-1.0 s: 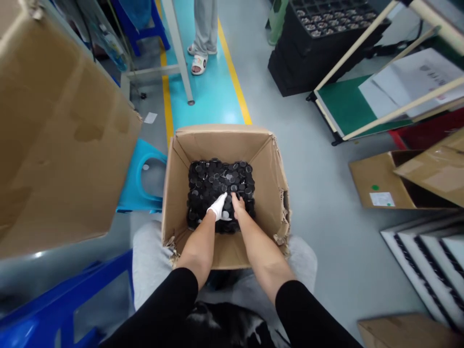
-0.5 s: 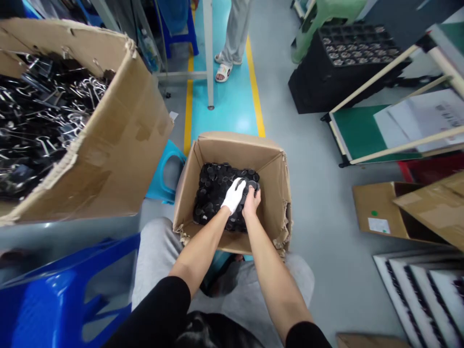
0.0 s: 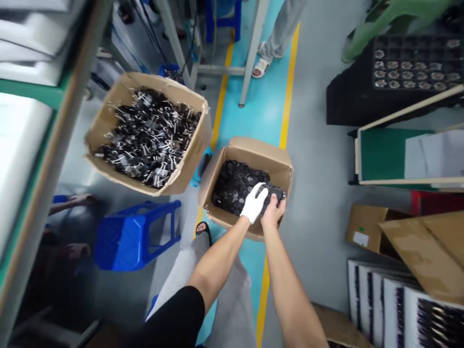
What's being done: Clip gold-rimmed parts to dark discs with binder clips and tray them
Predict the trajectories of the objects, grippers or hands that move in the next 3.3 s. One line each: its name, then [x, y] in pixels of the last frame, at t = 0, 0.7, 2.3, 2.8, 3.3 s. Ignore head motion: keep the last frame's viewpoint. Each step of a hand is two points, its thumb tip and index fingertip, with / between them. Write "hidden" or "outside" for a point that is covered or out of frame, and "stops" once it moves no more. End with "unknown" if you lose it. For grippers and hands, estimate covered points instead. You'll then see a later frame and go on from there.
handful of dark discs: [272, 196] [120, 182] outside stops
left hand: [266, 189]/[265, 183] [26, 198]/[50, 176] outside outside unknown
right hand: [273, 195]/[275, 189] [80, 192]/[114, 165] outside outside outside

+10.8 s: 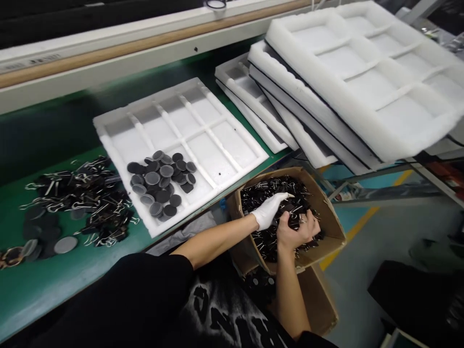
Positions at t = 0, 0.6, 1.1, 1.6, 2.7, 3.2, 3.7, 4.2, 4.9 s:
handful of black binder clips: [296, 213] [303, 191] [52, 166] [45, 198] [71, 209] stops
white foam compartment tray: [181, 148] [181, 148] [181, 148] [181, 148] [181, 148] [181, 148] [181, 148] [180, 144] [173, 141]
left hand: [287, 196]/[297, 197] [280, 170]/[299, 173] outside outside/[8, 184] [9, 201]/[40, 194] [86, 157]/[84, 151] [80, 155]/[85, 156] [92, 160]/[99, 161] [64, 147]/[74, 147]
right hand: [286, 213]/[294, 211] [278, 207]/[303, 180] [31, 189]/[35, 160] [27, 213]/[25, 182] [90, 247]/[61, 239] [95, 269]/[88, 271] [81, 284]/[66, 270] [177, 227]/[172, 219] [164, 229]/[169, 223]

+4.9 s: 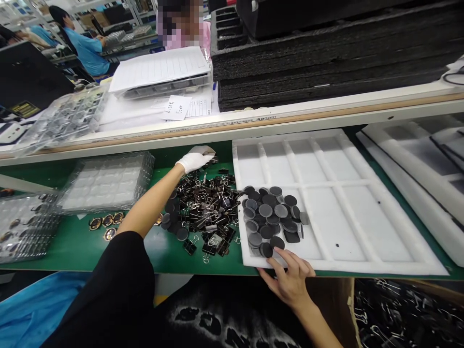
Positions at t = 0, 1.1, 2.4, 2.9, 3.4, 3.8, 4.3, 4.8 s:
gold-rimmed round part: hidden hidden [159, 224] [158, 219] [226, 228] [227, 241] [226, 256] [214, 246]
dark round disc: hidden hidden hidden [268, 246] [253, 231] [229, 238] [226, 257] [215, 248]
left hand: [214, 156]/[215, 155] [228, 171]/[229, 167] [161, 232]/[164, 216] [167, 222]/[163, 207] [234, 240]/[234, 206] [235, 262]/[234, 221] [176, 185]/[166, 196] [186, 222]/[174, 240]
right hand: [259, 262]/[268, 261] [241, 263]/[241, 252] [211, 299]/[203, 302] [276, 247]/[271, 237] [251, 231]/[256, 230] [228, 237]/[229, 226] [226, 251]/[225, 249] [216, 245]/[211, 243]

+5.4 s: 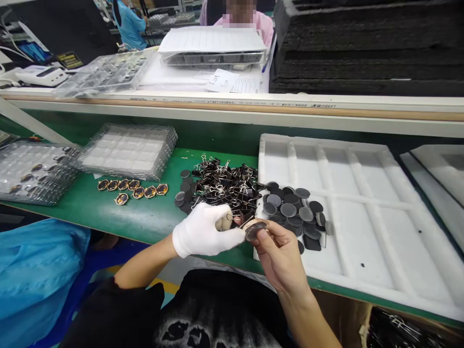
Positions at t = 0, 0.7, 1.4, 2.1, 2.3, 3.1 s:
gold-rimmed round part: [254, 229] [267, 215] [277, 208] [251, 229] [256, 230] [268, 238]
dark round disc: [255, 232] [267, 216] [278, 211] [251, 232] [256, 233] [268, 241]
black binder clip: [239, 226] [252, 218] [272, 224] hidden hidden [281, 239]
black binder clip: hidden hidden [197, 170] [237, 220] [244, 218] [261, 231]
left hand: [239, 230]/[221, 230] [242, 217]/[227, 223] [198, 169]/[190, 170] [235, 218]/[216, 216] [244, 219]/[222, 217] [249, 228]/[228, 222]
right hand: [256, 228]/[251, 228] [274, 203]/[268, 201] [281, 194]/[272, 201] [250, 222]/[244, 218] [263, 224]/[256, 221] [274, 245]/[275, 247]

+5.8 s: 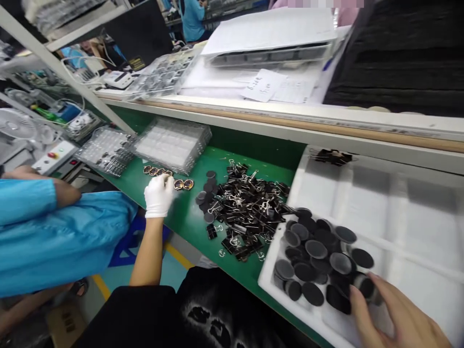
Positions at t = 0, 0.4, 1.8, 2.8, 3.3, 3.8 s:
gold-rimmed round part: [188, 185] [190, 187] [229, 233] [231, 252] [259, 253] [261, 243]
dark round disc: hidden [313, 276] [231, 235] [231, 254] [258, 257] [260, 245]
black binder clip: hidden hidden hidden [236, 235] [246, 239] [245, 245]
left hand: [172, 178]/[170, 176] [195, 194]/[192, 182] [224, 237]/[235, 225] [227, 233]/[223, 242] [235, 239]/[226, 238] [237, 245]/[228, 254]

